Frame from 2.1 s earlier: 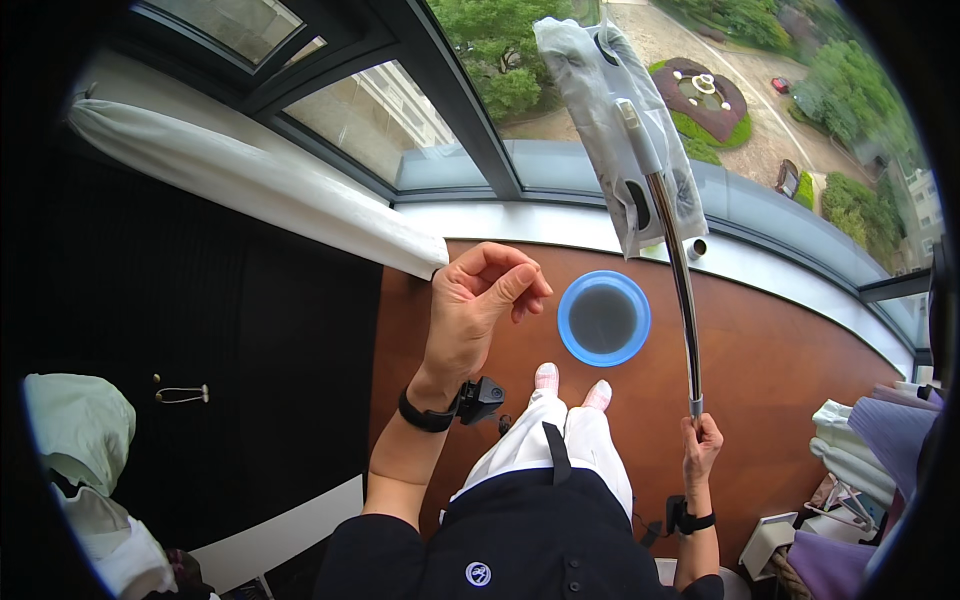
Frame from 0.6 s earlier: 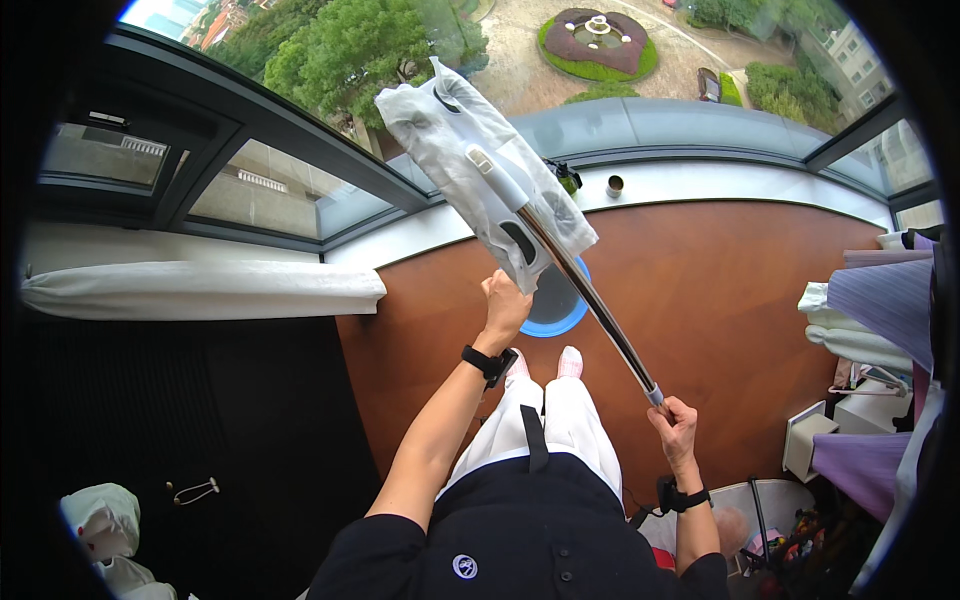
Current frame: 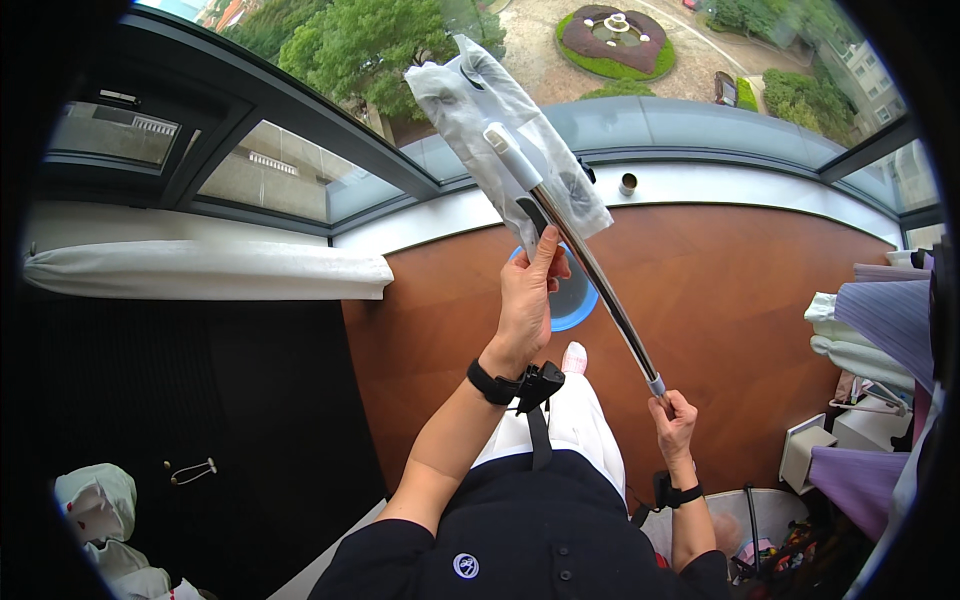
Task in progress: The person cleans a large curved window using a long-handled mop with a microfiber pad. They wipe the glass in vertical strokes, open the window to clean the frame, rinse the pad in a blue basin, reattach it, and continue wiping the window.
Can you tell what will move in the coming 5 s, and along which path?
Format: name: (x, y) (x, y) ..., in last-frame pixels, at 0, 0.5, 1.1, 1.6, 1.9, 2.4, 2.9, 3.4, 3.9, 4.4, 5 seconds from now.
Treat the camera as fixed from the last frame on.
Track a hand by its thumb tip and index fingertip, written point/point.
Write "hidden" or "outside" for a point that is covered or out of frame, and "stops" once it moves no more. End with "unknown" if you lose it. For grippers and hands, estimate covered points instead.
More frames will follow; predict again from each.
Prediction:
long-handled flat mop with cloth-covered pad: (581, 258) (582, 257) (593, 254) (584, 266) (588, 286) (544, 335) (391, 290) (242, 264) (232, 222) (236, 199) (255, 199)
left hand: (548, 233)/(563, 247) (568, 273)/(568, 281) (536, 294)/(534, 275) (560, 297)/(560, 269) (585, 287)/(567, 276) (353, 260)/(393, 238) (227, 217)/(255, 194) (148, 207)/(167, 188) (149, 197)/(165, 180) (156, 163)/(175, 144) (175, 148)/(181, 149)
right hand: (655, 400)/(661, 408) (653, 399)/(662, 410) (649, 403)/(658, 415) (656, 400)/(663, 408) (681, 388)/(685, 389) (670, 374)/(670, 364) (599, 402)/(614, 395) (478, 382)/(481, 368) (458, 296)/(457, 284) (430, 293)/(438, 289) (424, 292)/(427, 308)

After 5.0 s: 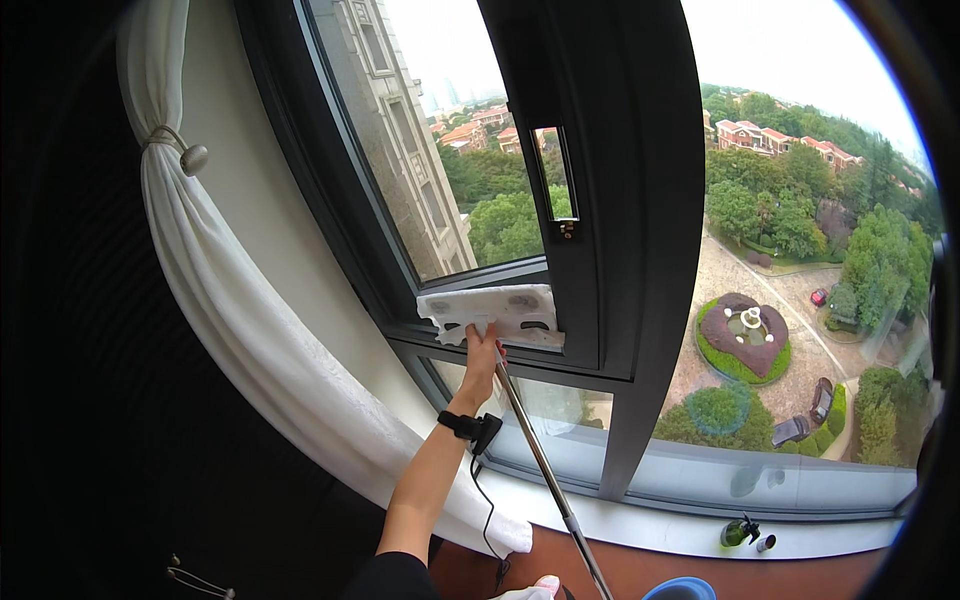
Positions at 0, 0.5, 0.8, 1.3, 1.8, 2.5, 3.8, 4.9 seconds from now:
long-handled flat mop with cloth-covered pad: (546, 471) (524, 437) (498, 386) (485, 395) (483, 404) (409, 223) (351, 94) outside
left hand: (493, 323)/(491, 326) (469, 280)/(462, 277) (475, 316)/(464, 303) (508, 433)/(510, 429) (522, 445)/(515, 444) (486, 296)/(424, 266) (367, 81)/(350, 55) (469, 20)/(388, 14)
right hand: outside (618, 599)/outside (609, 565)/(605, 574) (616, 574)/(617, 580) (611, 576)/(609, 582) (574, 469)/(572, 485) (543, 414)/(561, 361) (682, 400)/(686, 367)

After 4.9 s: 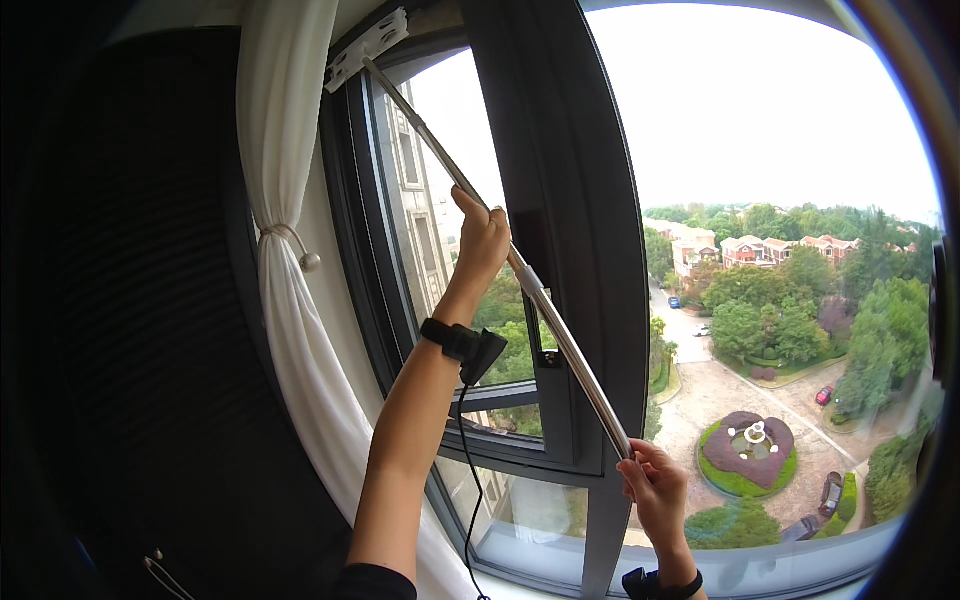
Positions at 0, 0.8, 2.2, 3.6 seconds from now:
long-handled flat mop with cloth-covered pad: (450, 167) (498, 147) (549, 200) (544, 246)
left hand: (499, 211)/(448, 192) (561, 230)/(503, 194) (648, 373)/(596, 318) (626, 408)/(581, 362)
right hand: (621, 464)/(625, 443) (644, 503)/(648, 480) (678, 589)/(681, 577) (651, 599)/(651, 593)

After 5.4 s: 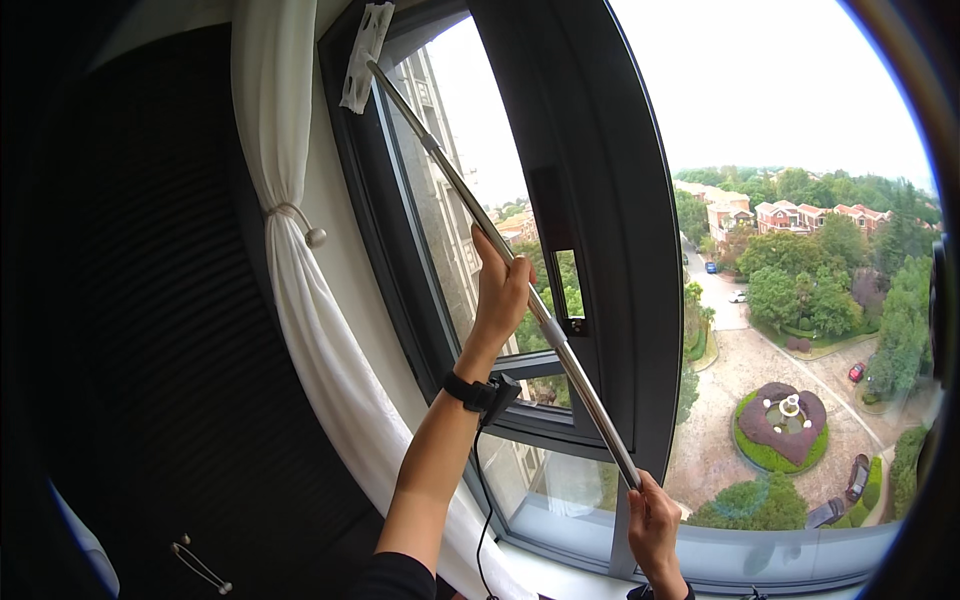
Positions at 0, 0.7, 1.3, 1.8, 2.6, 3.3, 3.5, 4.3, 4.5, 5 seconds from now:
long-handled flat mop with cloth-covered pad: (449, 171) (483, 273) (531, 416) (494, 348) (406, 184) (421, 156) (449, 142) (536, 124) (544, 157) (578, 316)
left hand: (518, 256)/(479, 217) (603, 386)/(546, 355) (650, 513)/(602, 490) (611, 455)/(575, 429) (477, 250)/(462, 240) (489, 226)/(469, 214) (526, 231)/(505, 217) (623, 271)/(602, 237) (626, 309)/(604, 269) (654, 488)/(640, 454)
right hand: (633, 494)/(639, 473) (715, 559)/(718, 544) outside outside/(719, 593) (599, 516)/(605, 472) (594, 492)/(603, 459) (618, 506)/(628, 475) (657, 549)/(670, 520) (653, 560)/(661, 536) outside

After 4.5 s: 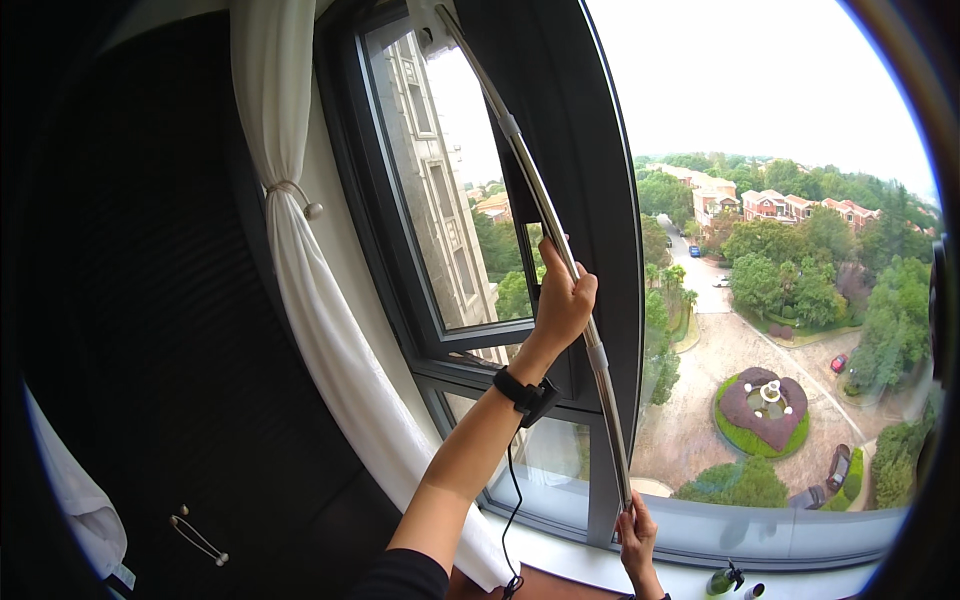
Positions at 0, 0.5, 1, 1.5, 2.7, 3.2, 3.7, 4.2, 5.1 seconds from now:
long-handled flat mop with cloth-covered pad: (516, 141) (549, 284) (559, 384) (472, 279) (493, 429) (532, 450) (589, 469) (612, 474) (476, 365)
left hand: (586, 273)/(567, 238) (618, 441)/(604, 408) (623, 525)/(609, 496) (547, 393)/(533, 373) (568, 510)/(554, 497) (614, 530)/(596, 517) (678, 562)/(659, 547) (696, 568)/(678, 556) (508, 385)/(499, 379)
right hand: (621, 513)/(628, 490) (632, 587)/(636, 592) outside (614, 555)/(625, 566) outside outside outside outside outside

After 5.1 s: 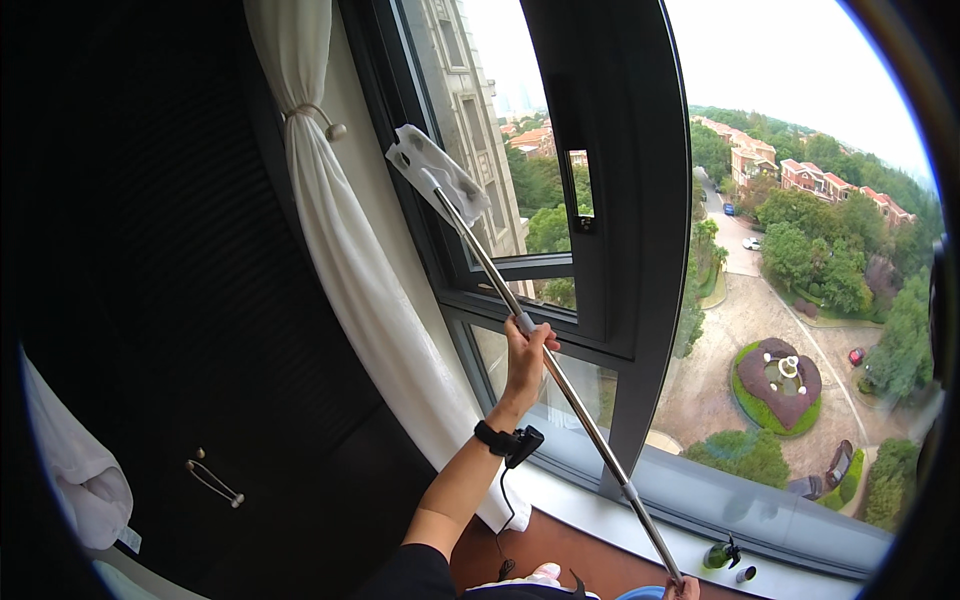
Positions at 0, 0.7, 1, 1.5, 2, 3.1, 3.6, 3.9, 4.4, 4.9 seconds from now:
long-handled flat mop with cloth-covered pad: (510, 300) (585, 391) (656, 442) (738, 534) (725, 575) (718, 533) (719, 528) stops
left hand: (543, 324)/(534, 317) (612, 425)/(601, 412) (659, 521)/(660, 474) (731, 436)/(751, 421) (737, 487)/(734, 478) (617, 239)/(600, 210) (632, 231)/(618, 224) (655, 241)/(642, 241) (696, 282)/(679, 244) (690, 268)/(675, 251)
right hand: (673, 584)/(676, 584) (659, 569)/(668, 556) (654, 565)/(669, 546) outside outside outside outside outside outside outside

